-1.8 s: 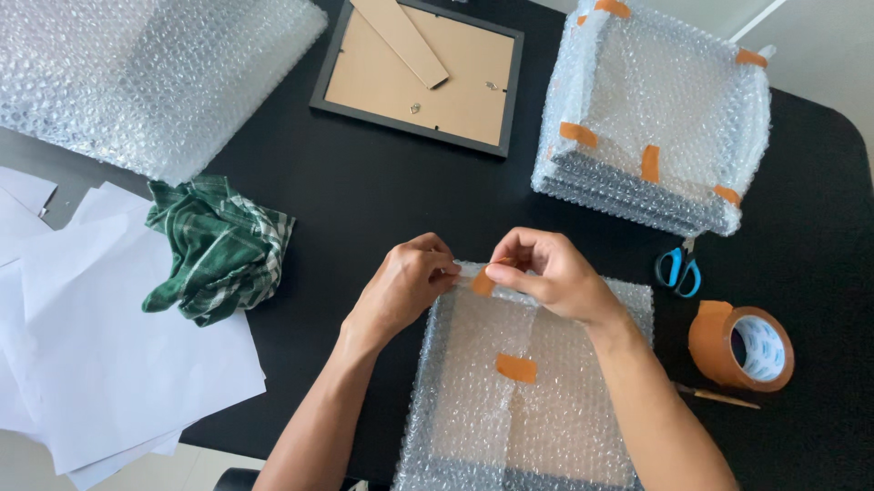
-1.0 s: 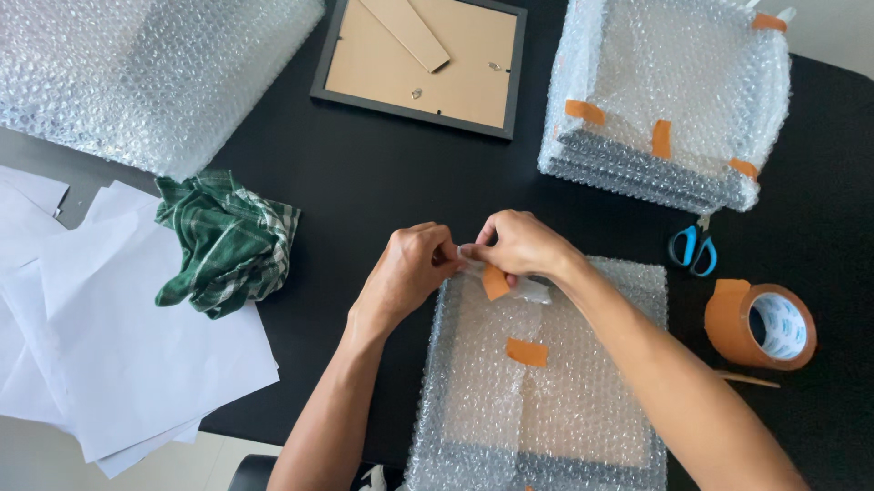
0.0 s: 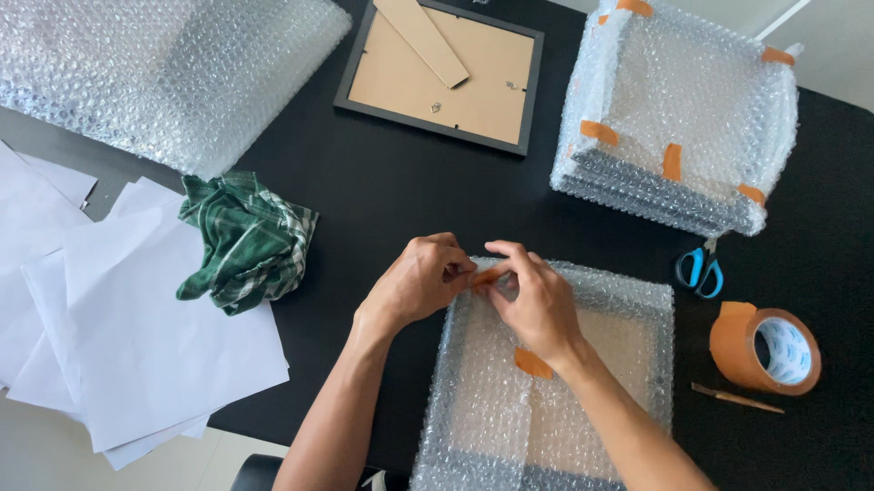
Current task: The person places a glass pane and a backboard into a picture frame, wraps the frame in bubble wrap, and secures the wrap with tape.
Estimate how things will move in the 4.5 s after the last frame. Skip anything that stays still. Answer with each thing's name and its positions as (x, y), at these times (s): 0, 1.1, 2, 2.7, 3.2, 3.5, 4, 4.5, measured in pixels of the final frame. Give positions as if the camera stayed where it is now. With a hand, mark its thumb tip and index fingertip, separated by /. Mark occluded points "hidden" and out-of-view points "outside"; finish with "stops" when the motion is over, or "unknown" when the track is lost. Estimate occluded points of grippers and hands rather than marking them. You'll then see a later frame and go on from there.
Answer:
roll of orange tape: (766, 349) (766, 349) (766, 349) (772, 348) (663, 355) (656, 380) (696, 408) (714, 397)
piece of orange tape: (485, 277) (483, 278) hidden (476, 253) stops
left hand: (470, 283)/(469, 272) (477, 288)/(468, 271) (527, 324)/(540, 256) (600, 340)/(625, 294) (653, 338)/(639, 330) (633, 324)/(629, 328) (651, 314)/(641, 320) (649, 317)/(641, 321)
right hand: (484, 290)/(484, 248) (484, 265)/(483, 259) (647, 341)/(688, 294) (742, 355)/(756, 356) (673, 392)/(671, 377) (674, 391)/(668, 379) (696, 372)/(701, 397) (749, 301)/(742, 291)

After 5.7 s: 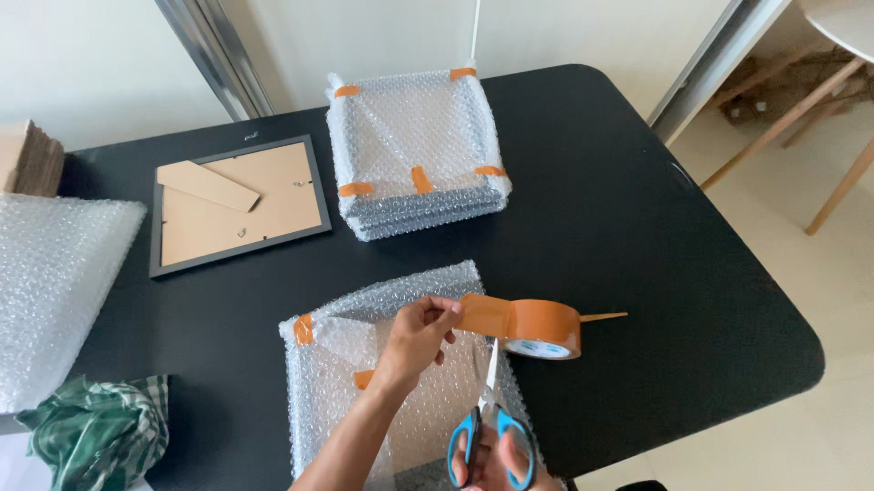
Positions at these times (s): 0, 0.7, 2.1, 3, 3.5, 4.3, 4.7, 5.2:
roll of orange tape: (542, 329) (541, 330) (533, 329) (532, 325) (536, 338) (542, 357) (533, 306) (501, 276)
blue-handled scissors: (489, 416) (472, 373) (598, 334) (605, 320) stops
piece of orange tape: hidden (468, 312) (452, 297) (461, 297) (476, 277) (515, 287) (512, 235) (479, 210)
left hand: (460, 306)/(460, 316) (458, 309)/(461, 312) (451, 301)/(445, 303) (479, 327)/(455, 300) (524, 342)/(481, 278) (524, 337)/(519, 295) (518, 283)/(514, 239) (487, 253)/(479, 214)
right hand: (508, 429)/(463, 444) (458, 374)/(448, 399) (566, 353)/(570, 348) (531, 336)/(540, 283) (516, 372)/(583, 333) (545, 362)/(558, 331) (532, 299)/(550, 272) (494, 272)/(504, 245)

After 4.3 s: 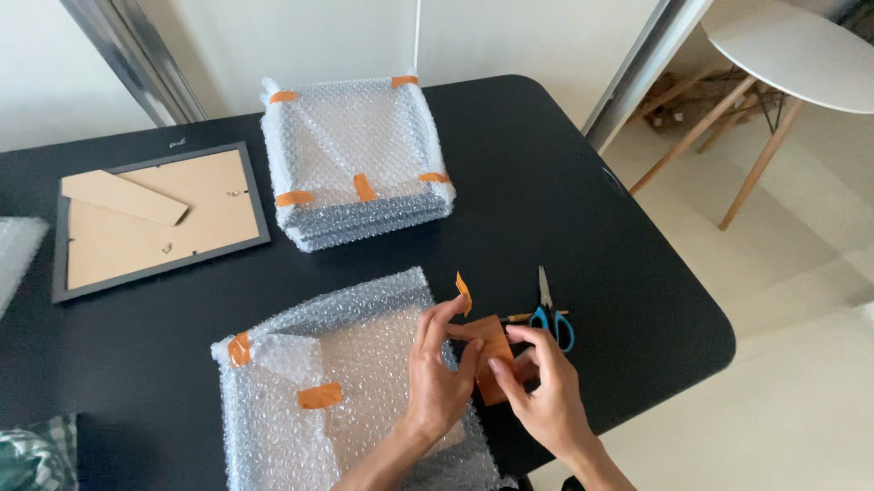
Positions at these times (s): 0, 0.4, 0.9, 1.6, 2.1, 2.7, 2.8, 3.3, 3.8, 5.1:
roll of orange tape: (492, 359) (482, 309) (449, 281) (456, 286) (455, 289) (452, 286) (452, 285) (453, 288) (455, 291) (505, 276)
piece of orange tape: (463, 292) (458, 240) (425, 217) (429, 201) (438, 206) (431, 224) (431, 223) (430, 219) (434, 221) (412, 269)
left hand: (473, 340)/(466, 299) (466, 287)/(461, 244) (435, 260)/(426, 221) (436, 246)/(431, 204) (443, 267)/(443, 211) (438, 262)/(427, 213) (439, 262)/(427, 213) (442, 267)/(429, 217) (446, 273)/(435, 220) (394, 292)/(366, 232)
right hand: (495, 363)/(506, 332) (480, 302)/(496, 275) (443, 278)/(451, 251) (458, 272)/(470, 256) (455, 281)/(471, 258) (454, 275)/(470, 260) (452, 276)/(471, 260) (455, 278)/(468, 266) (451, 284)/(464, 261) (396, 277)/(397, 271)

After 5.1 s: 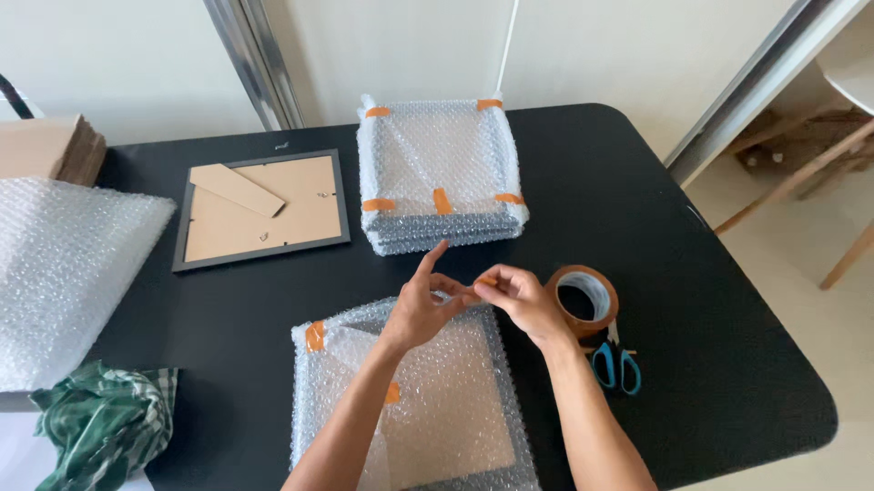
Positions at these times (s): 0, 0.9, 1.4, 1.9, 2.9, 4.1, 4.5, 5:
piece of orange tape: (485, 284) (491, 256) (478, 266) (483, 311) (482, 325) (483, 327) (479, 319) (472, 308)
left hand: (467, 303)/(447, 242) (453, 308)/(450, 302) (456, 318)/(455, 319) (457, 339)/(461, 329) (457, 351)/(461, 328) (477, 338)/(477, 307) (460, 411)/(442, 361) (438, 329)/(442, 292)
right hand: (469, 289)/(470, 284) (477, 304)/(495, 254) (485, 317)/(473, 266) (490, 333)/(475, 310) (481, 338)/(476, 321) (488, 296)/(491, 291) (469, 324)/(473, 295) (485, 375)/(498, 329)

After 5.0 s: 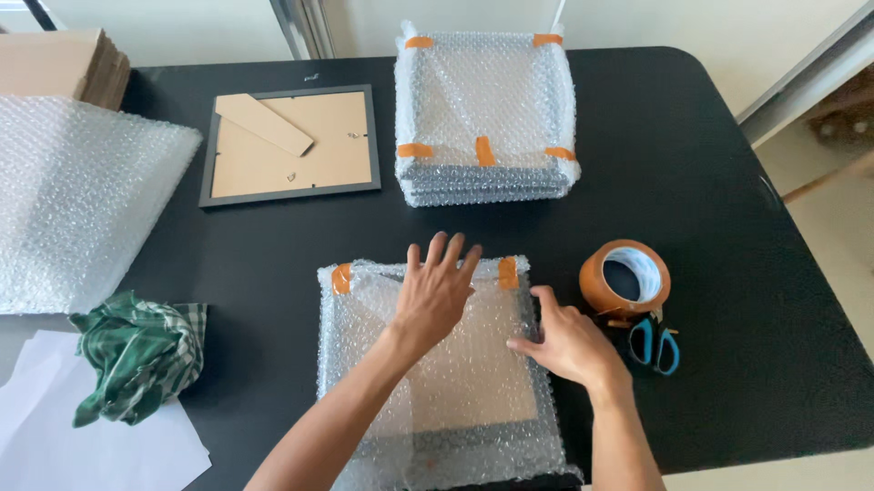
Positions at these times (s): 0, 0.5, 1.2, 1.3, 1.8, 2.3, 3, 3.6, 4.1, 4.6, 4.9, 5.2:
bubble-wrapped picture frame: (437, 371) (437, 346) (437, 330) (440, 331) (458, 337) (458, 344) stops
roll of orange tape: (624, 280) (624, 280) (624, 280) (624, 280) (624, 280) (609, 283) (572, 283) (577, 278) (579, 243) (574, 246) (579, 257) (564, 260)
piece of orange tape: (341, 278) (356, 336) (379, 426) (388, 428) (559, 425) stops
piece of orange tape: (507, 273) (417, 230) (338, 255) (337, 260) (363, 415) stops
left hand: (468, 291)/(477, 252) (412, 258)/(381, 249) (436, 262)/(438, 231) (435, 259)/(434, 232) (381, 301)/(357, 295) (440, 278)/(428, 259) (547, 294)/(545, 270) (549, 255)/(545, 254) (543, 236)/(537, 237) (514, 235)/(514, 238) (540, 245)/(532, 244) (512, 256)/(508, 255)
right hand: (516, 344)/(533, 298) (529, 297)/(545, 255) (496, 303)/(504, 248) (499, 303)/(506, 245) (482, 270)/(472, 218) (592, 258)/(583, 245) (580, 295)/(588, 280) (578, 280)/(575, 262) (575, 240)/(570, 226) (619, 254)/(628, 242) (643, 355)/(664, 346) (651, 350)/(669, 326)

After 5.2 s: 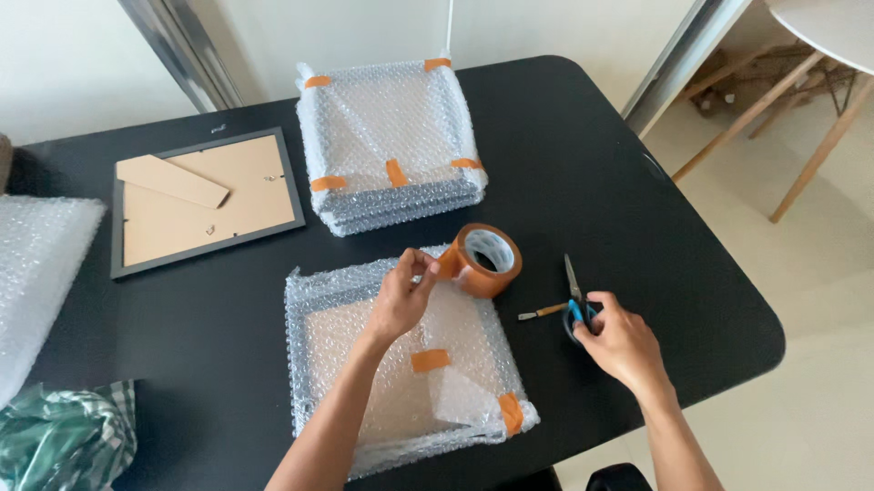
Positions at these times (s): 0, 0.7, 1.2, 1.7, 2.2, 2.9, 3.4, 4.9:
blue-handled scissors: (578, 304) (523, 249) (492, 241) (463, 239) (464, 245) (579, 236) (570, 264) (570, 264)
piece of orange tape: hidden hidden hidden hidden (431, 261) (416, 249) (373, 258) (279, 260)
left hand: (436, 266)/(433, 266) (420, 273)/(420, 270) (421, 270)/(421, 269) (420, 266)/(421, 266) (418, 264)/(419, 265) (411, 263)/(405, 255) (375, 278)/(371, 264) (285, 304)/(290, 283)
right hand: (576, 326)/(588, 301) (523, 275)/(529, 230) (515, 257)/(496, 225) (486, 241)/(469, 227) (483, 258)/(470, 230) (570, 248)/(593, 234) (441, 271)/(441, 244) (323, 303)/(287, 262)

